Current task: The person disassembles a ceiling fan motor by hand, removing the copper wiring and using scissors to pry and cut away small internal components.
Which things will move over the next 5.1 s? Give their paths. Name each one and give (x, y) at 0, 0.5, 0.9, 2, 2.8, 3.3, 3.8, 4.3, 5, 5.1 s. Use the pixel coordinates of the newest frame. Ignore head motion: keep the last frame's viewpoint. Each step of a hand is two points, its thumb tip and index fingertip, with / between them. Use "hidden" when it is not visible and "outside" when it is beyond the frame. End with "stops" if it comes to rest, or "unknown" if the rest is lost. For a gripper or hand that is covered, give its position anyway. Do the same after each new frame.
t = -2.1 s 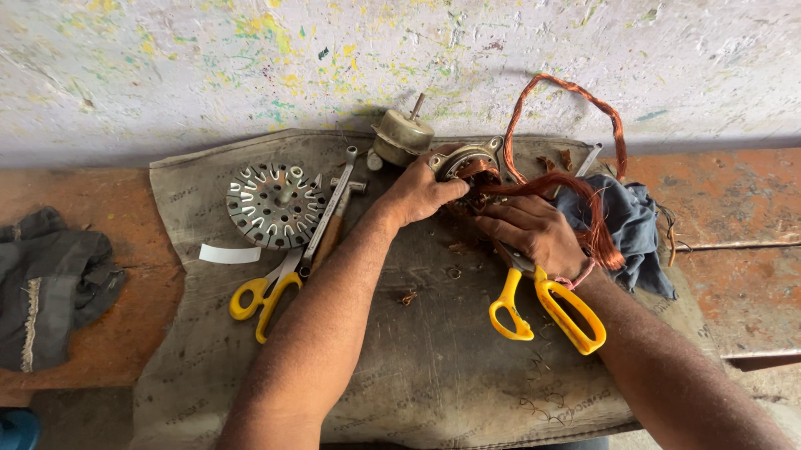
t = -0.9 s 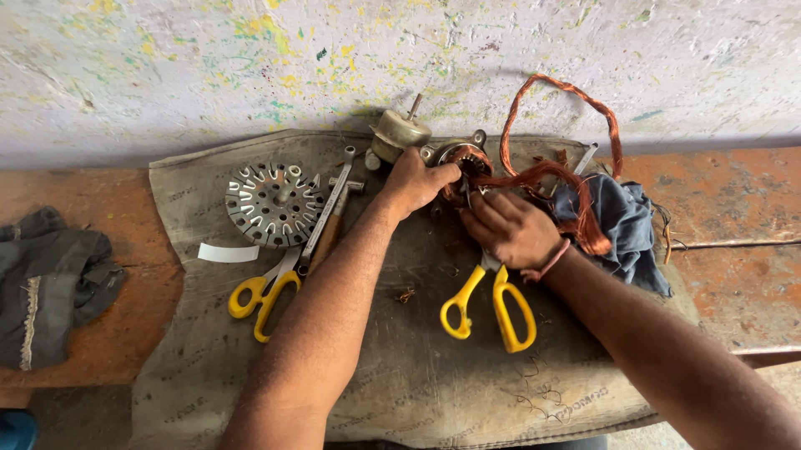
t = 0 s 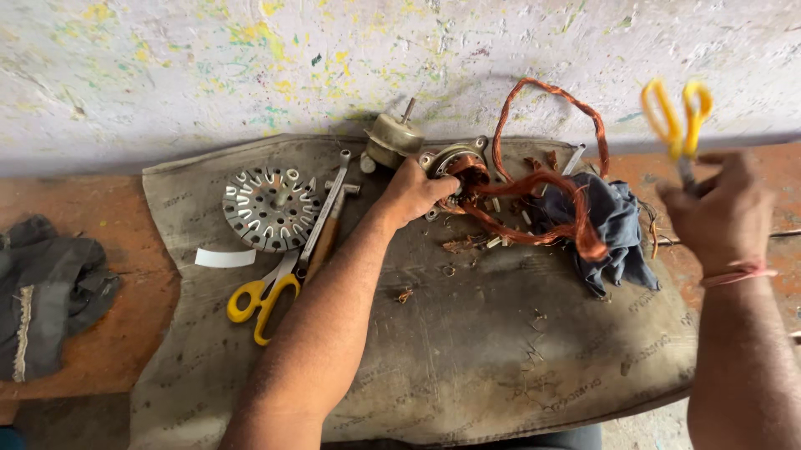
large yellow-handled scissors: (682, 153) (653, 212) stops
thick loose coil of copper wire: (563, 206) (563, 206) (564, 210) (530, 207) (569, 208) (569, 207) (576, 200) (574, 206) (568, 209) (567, 206)
left hand: (455, 187)/(442, 158) (471, 181)/(460, 166) (458, 160)/(462, 172) (462, 168)/(469, 165) (464, 165)/(469, 166) (465, 166)/(471, 163) (464, 166)/(468, 162) (465, 166)/(470, 166) (463, 161)/(473, 162) (462, 160)/(468, 165)
right hand: (666, 183)/(705, 162) (489, 230)/(487, 224) (474, 206)/(466, 196) (583, 159)/(577, 149) (472, 215)/(485, 208) (477, 210)/(483, 207) (480, 196)/(488, 196) (476, 209)/(482, 196) (473, 198)/(481, 191) (472, 200)/(480, 194)

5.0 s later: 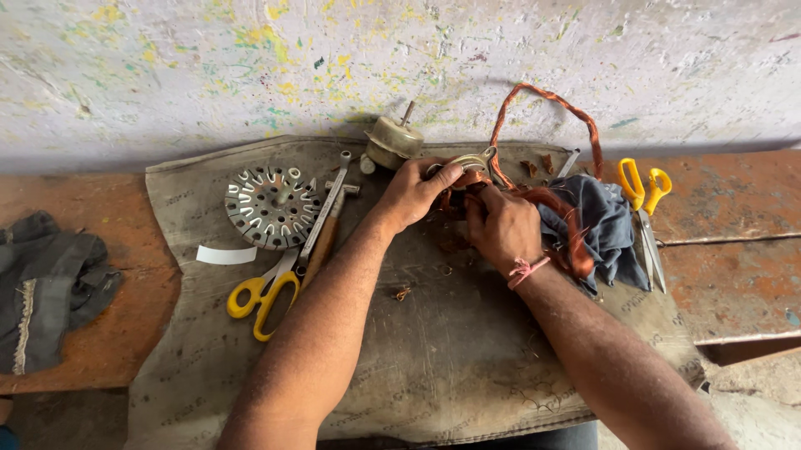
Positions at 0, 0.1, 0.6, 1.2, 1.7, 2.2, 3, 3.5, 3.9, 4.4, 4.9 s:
round motor stator with copper windings: (466, 180) (465, 179) (461, 178) (463, 180) (458, 179) (445, 188) (453, 191) (464, 196) stops
thick loose coil of copper wire: (563, 215) (562, 212) (546, 215) (553, 217) (548, 217) (608, 167) (484, 173) (494, 181) (510, 196) (521, 180) (566, 224)
left hand: (460, 167)/(470, 168) (459, 166)/(465, 171) (454, 163)/(449, 174) (454, 163)/(449, 168) (447, 157)/(438, 174) (436, 176)/(413, 157) (470, 167)/(476, 169) (419, 132)/(420, 151) (441, 165)/(455, 200) (431, 137)/(442, 172) (534, 291)/(531, 309)
right hand: (470, 203)/(479, 197) (469, 205)/(477, 199) (508, 190)/(508, 189) (486, 208)/(491, 202) (494, 207)/(494, 197) (632, 161)/(619, 161) (502, 195)/(506, 173) (570, 175)/(562, 169) (561, 186)/(573, 152) (600, 150)/(603, 172) (586, 151)/(606, 149)

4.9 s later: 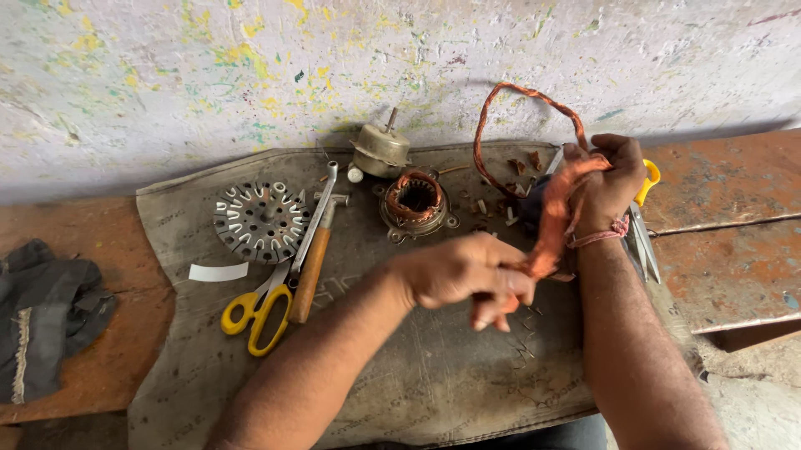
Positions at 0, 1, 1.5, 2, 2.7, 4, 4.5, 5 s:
thick loose coil of copper wire: (554, 219) (581, 243) (492, 194) (499, 193) (506, 162) (499, 183) (561, 195) (555, 201)
left hand: (521, 287)/(521, 304) (580, 383)/(592, 347) (433, 157)/(447, 187) (418, 159)/(426, 188) (390, 135)/(406, 153) (400, 142)/(392, 159) (443, 165)/(443, 185) (443, 165)/(457, 179)
right hand: (572, 145)/(592, 141) (578, 145)/(593, 141) (491, 186)/(505, 132) (518, 136)/(513, 137) (591, 112)/(601, 96) (572, 218)/(551, 202) (463, 243)/(483, 153) (459, 208)/(458, 162)

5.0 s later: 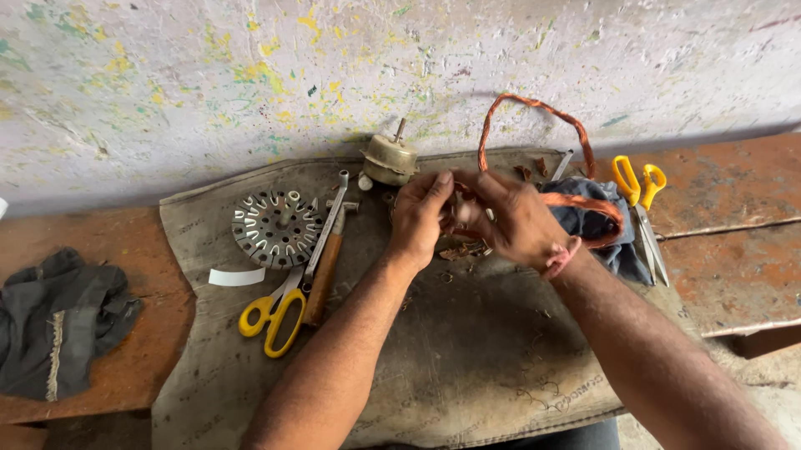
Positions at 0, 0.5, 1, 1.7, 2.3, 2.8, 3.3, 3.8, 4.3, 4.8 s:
large yellow-handled scissors: (640, 210) (640, 210) (640, 210) (640, 210) (640, 210) (640, 210) (641, 204) (542, 207) (545, 192) (549, 226)
round motor stator with copper windings: (421, 219) (421, 219) (421, 219) (421, 219) (421, 219) (422, 214) (419, 211) (430, 215) (439, 224) (438, 222)
thick loose coil of copper wire: (551, 210) (508, 201) (514, 186) (492, 198) (573, 95) (541, 147) stops
left hand: (441, 179)/(455, 192) (433, 169)/(430, 192) (418, 169)/(421, 185) (391, 157)/(404, 170) (455, 201)/(451, 154) (412, 184)/(398, 180) (413, 202)/(378, 191) (425, 203)/(403, 174) (441, 211)/(441, 190) (441, 195)/(423, 191)
right hand: (457, 220)/(454, 177) (543, 180)/(533, 156) (591, 151)/(594, 158) (595, 181)/(577, 200) (667, 107)/(652, 112) (640, 177)/(658, 177) (652, 204)/(682, 188) (543, 207)/(551, 196) (521, 230)/(530, 226) (512, 242)/(516, 231)

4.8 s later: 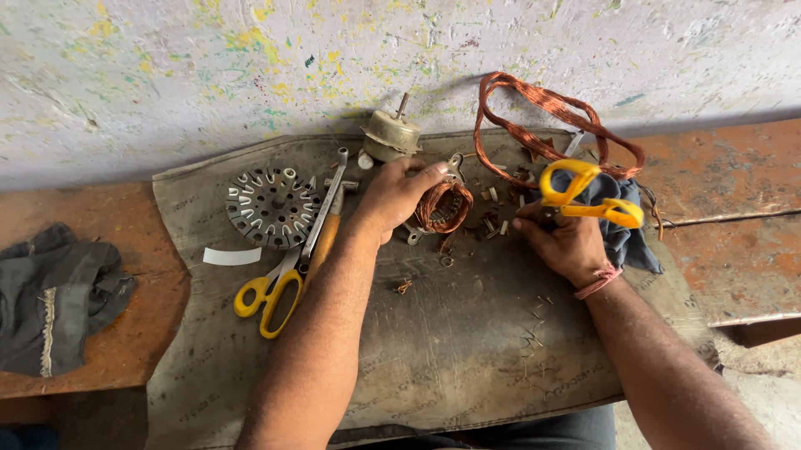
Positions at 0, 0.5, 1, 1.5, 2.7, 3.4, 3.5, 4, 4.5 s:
large yellow-handled scissors: (569, 207) (600, 203) (589, 207) (562, 190) (512, 233) (504, 236) (508, 237) (517, 230) (518, 229)
round motor stator with copper windings: (442, 201) (471, 181) (465, 167) (455, 155) (443, 160) stops
left hand: (446, 173)/(427, 168) (448, 164)/(454, 157) (459, 169)/(455, 171) (461, 170)/(458, 175) (454, 162)/(461, 170) stops
right hand: (518, 225)/(523, 214) (526, 212)/(530, 198) (520, 218)/(526, 205) (519, 214)/(519, 201) (484, 218)/(469, 203) stops

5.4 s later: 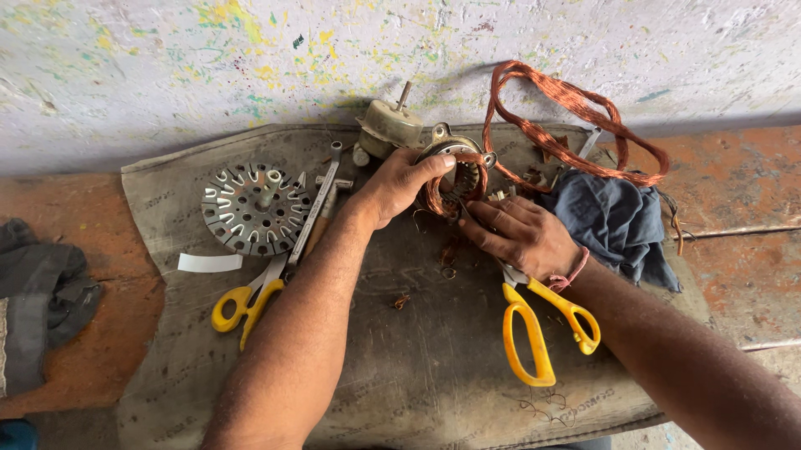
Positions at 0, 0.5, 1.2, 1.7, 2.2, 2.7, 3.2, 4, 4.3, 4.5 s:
large yellow-handled scissors: (521, 284) (525, 272) (522, 276) (511, 279) (547, 227) (536, 250) (525, 250) (500, 239) (546, 233) (587, 215)
left hand: (449, 157)/(460, 164) (442, 155)/(446, 171) (439, 153)/(432, 178) (437, 153)/(432, 178) (436, 155)/(444, 164) (440, 157)/(446, 168) (442, 160)/(444, 173) (444, 160)/(452, 161) (446, 159)/(455, 163) (450, 171)/(461, 168)
right hand: (489, 244)/(464, 220) (483, 231)/(464, 215) (482, 234)/(462, 216) (484, 236)/(461, 218) (477, 201)/(472, 189) (474, 222)/(467, 203) (468, 217)/(460, 200) (464, 214)/(449, 190) (486, 198)/(485, 188) (530, 191)/(523, 190)

